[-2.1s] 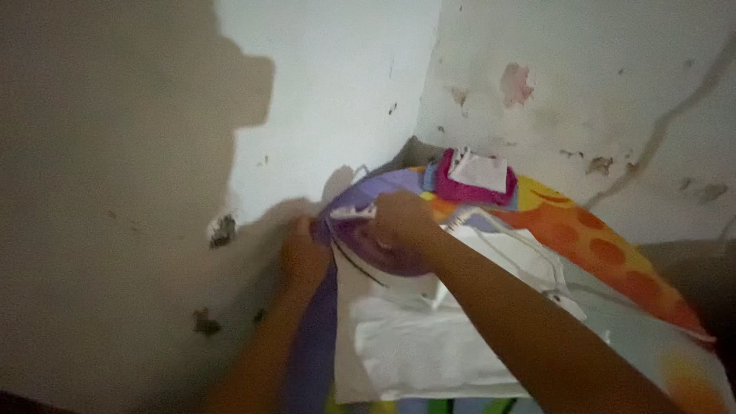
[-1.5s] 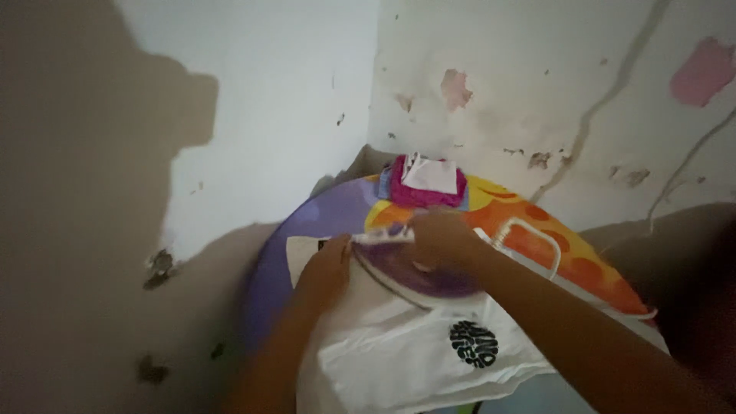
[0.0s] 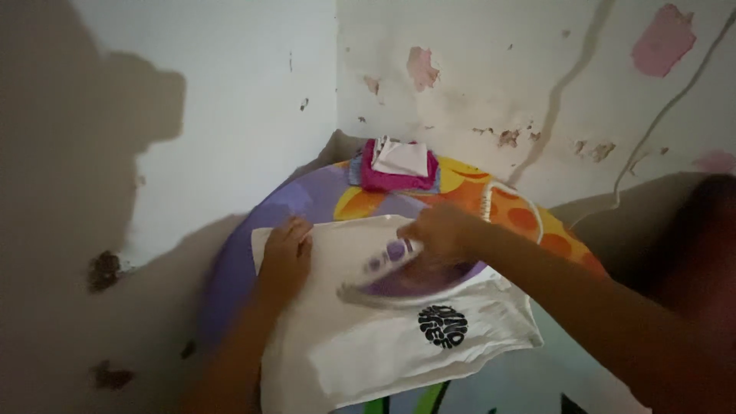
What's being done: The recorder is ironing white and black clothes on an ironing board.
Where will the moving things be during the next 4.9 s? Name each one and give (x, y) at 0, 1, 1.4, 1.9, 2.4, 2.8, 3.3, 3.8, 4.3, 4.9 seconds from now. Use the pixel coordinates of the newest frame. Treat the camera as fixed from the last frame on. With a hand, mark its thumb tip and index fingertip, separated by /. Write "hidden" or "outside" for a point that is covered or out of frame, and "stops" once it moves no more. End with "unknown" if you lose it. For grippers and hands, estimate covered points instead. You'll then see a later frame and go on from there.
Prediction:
purple and white iron: (423, 273) (344, 265) (324, 251) (324, 256) (325, 351) (371, 317) (336, 258) (423, 298) (501, 307) (561, 326)
white sleeveless shirt with black print: (385, 316) (370, 301) (362, 298) (359, 304) (369, 280) (371, 293) (365, 301) (378, 319) (385, 307) (385, 307)
left hand: (308, 239)/(309, 227) (241, 240)/(249, 225) (233, 255)/(244, 233) (237, 258)/(238, 234) (241, 245)/(247, 230) (239, 254)/(245, 241) (248, 244)/(242, 231) (318, 239)/(309, 219) (352, 266)/(332, 236) (429, 280)/(409, 245)
right hand: (415, 273)/(406, 242) (333, 248)/(338, 230) (296, 241)/(324, 225) (291, 243)/(319, 211) (307, 357)/(322, 315) (362, 304)/(355, 278) (327, 241)/(331, 223) (408, 293)/(410, 262) (498, 299)/(492, 266) (533, 323)/(544, 276)

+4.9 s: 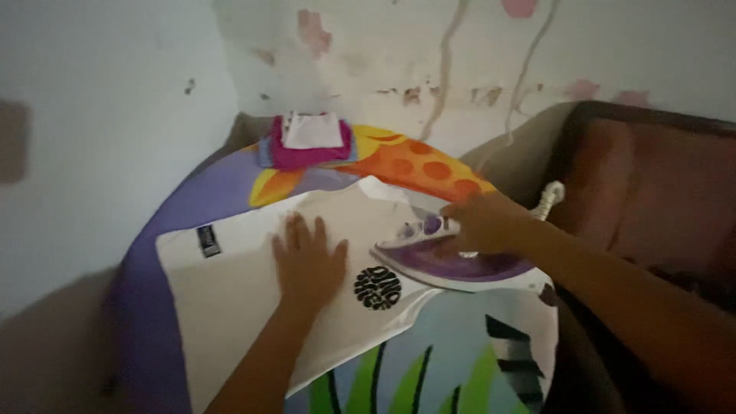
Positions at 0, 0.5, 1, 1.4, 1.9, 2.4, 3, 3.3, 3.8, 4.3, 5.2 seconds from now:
purple and white iron: (462, 253) (434, 252) (444, 260) (418, 285) (358, 295) (293, 377) (255, 386) (323, 336) (278, 273) (231, 270) (330, 196)
white sleeveless shirt with black print: (311, 287) (311, 287) (311, 287) (311, 287) (311, 287) (298, 285) (296, 272) (299, 279) (311, 294) (311, 299) (328, 270)
left hand: (343, 246)/(316, 217) (337, 244)/(319, 218) (338, 247)/(319, 220) (318, 255)/(310, 233) (247, 269)/(235, 250) (222, 266)/(224, 254) (188, 272)/(191, 263) (188, 281)/(188, 274) (163, 256)/(168, 256) (137, 239)/(144, 232) (262, 235)/(229, 214)
right hand: (439, 258)/(442, 213) (427, 263)/(418, 227) (441, 276)/(432, 238) (413, 295)/(403, 254) (351, 301)/(348, 251) (301, 385)/(304, 323) (259, 386)/(267, 315) (303, 324)/(314, 275) (274, 248)/(280, 226) (234, 252)/(239, 228) (322, 203)/(309, 199)

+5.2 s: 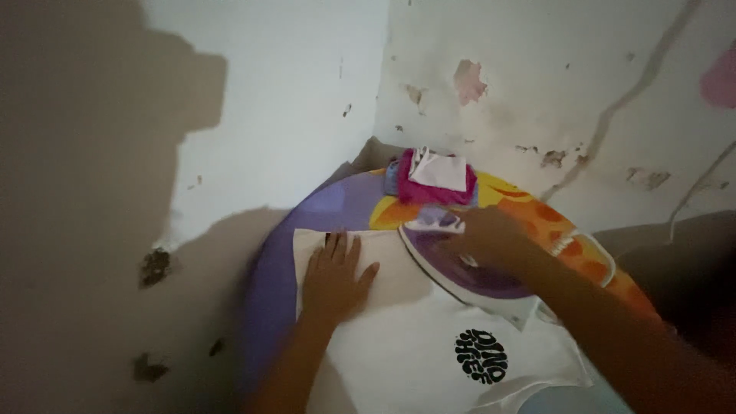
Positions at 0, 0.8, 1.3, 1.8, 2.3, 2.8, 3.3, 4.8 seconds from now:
purple and white iron: (471, 262) (584, 258) (599, 267) stops
white sleeveless shirt with black print: (420, 328) (420, 328) (399, 310) (413, 259) (420, 259) (422, 287) (420, 295) (423, 288)
left hand: (374, 266)/(353, 235) (367, 260)/(345, 232) (324, 233)/(286, 213) (331, 159)/(312, 144) (298, 303)/(302, 284) (299, 296)/(300, 291) (313, 300)/(297, 284) (383, 262)/(363, 233)
right hand: (446, 259)/(433, 250) (542, 247)/(574, 221) (483, 233)/(480, 218) (539, 197)/(540, 192) (556, 327)/(545, 321) (559, 357)/(559, 356) (543, 355)/(563, 361) (474, 287)/(491, 265)

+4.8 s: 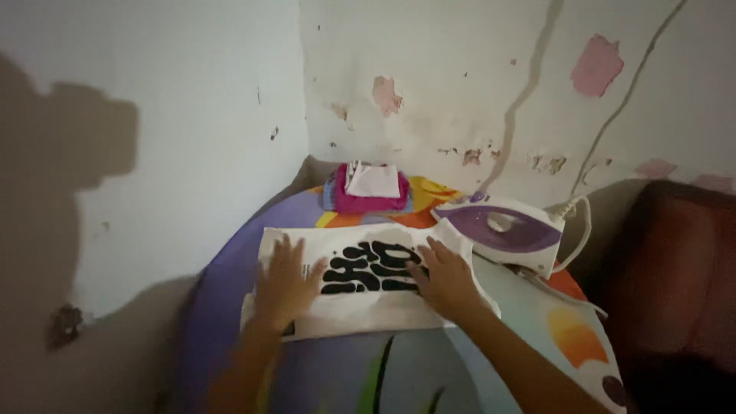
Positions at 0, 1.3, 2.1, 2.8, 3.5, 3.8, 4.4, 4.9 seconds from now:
white sleeveless shirt with black print: (366, 279) (363, 287) (375, 290) (362, 296) (377, 284) (375, 280) (371, 285) (374, 289)
left hand: (323, 263)/(300, 239) (251, 265)/(251, 256) (319, 265)/(328, 255) (351, 280)/(344, 260) (299, 247)/(286, 232) (282, 239)/(264, 227) (283, 244)/(256, 225) (284, 252)/(265, 231)
right hand: (409, 268)/(421, 246) (471, 251)/(461, 239) (463, 247)/(459, 249) (395, 265)/(405, 240) (465, 234)/(473, 229) (464, 236)/(464, 232) (462, 241)/(464, 235) (463, 243)/(464, 245)

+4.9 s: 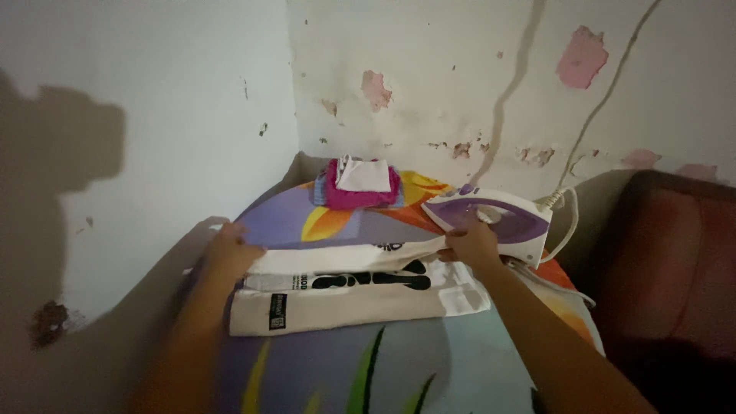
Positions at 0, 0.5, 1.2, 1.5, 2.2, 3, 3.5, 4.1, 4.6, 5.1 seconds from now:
purple and white iron: (491, 222) (491, 222) (491, 222) (491, 222) (472, 206) (447, 244) (472, 268) (472, 272) (479, 275) (435, 249)
left hand: (265, 253)/(245, 232) (253, 263)/(256, 242) (368, 288)/(364, 260) (355, 274)/(347, 247) (393, 268)/(385, 234) (379, 262)/(367, 237) (380, 262)/(364, 236) (384, 266)/(374, 237) (382, 265)/(372, 241) (326, 248)/(322, 225)
right hand: (446, 238)/(447, 239) (441, 255)/(445, 239) (375, 281)/(377, 249) (393, 264)/(401, 239) (449, 193)/(480, 176) (423, 227)/(445, 218) (444, 234)/(451, 218) (441, 237)/(454, 222) (456, 247)/(485, 245) (411, 228)/(437, 224)

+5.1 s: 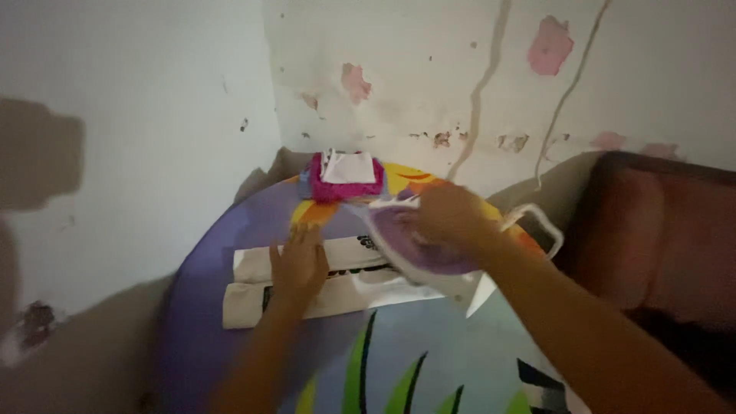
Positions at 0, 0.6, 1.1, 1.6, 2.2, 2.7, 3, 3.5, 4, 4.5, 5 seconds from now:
purple and white iron: (425, 245) (370, 268) (354, 268) (311, 294) (301, 273) (269, 302) (275, 307) (342, 268) (356, 266) (323, 274) (294, 266)
left hand: (317, 247)/(312, 224) (288, 264)/(278, 247) (241, 272)/(232, 265) (223, 273)/(216, 263) (209, 280)/(211, 269) (197, 278)/(190, 255) (198, 271)/(195, 256) (257, 250)/(249, 233) (291, 269)/(276, 248) (223, 290)/(198, 266) (225, 281)/(199, 257)
right hand: (401, 225)/(426, 220) (339, 254)/(365, 242) (321, 254)/(326, 231) (279, 280)/(313, 258) (268, 258)/(305, 240) (239, 285)/(269, 262) (247, 294)/(277, 272) (315, 255)/(336, 237) (330, 256)/(357, 237) (315, 274)/(320, 246) (268, 270)/(294, 235)

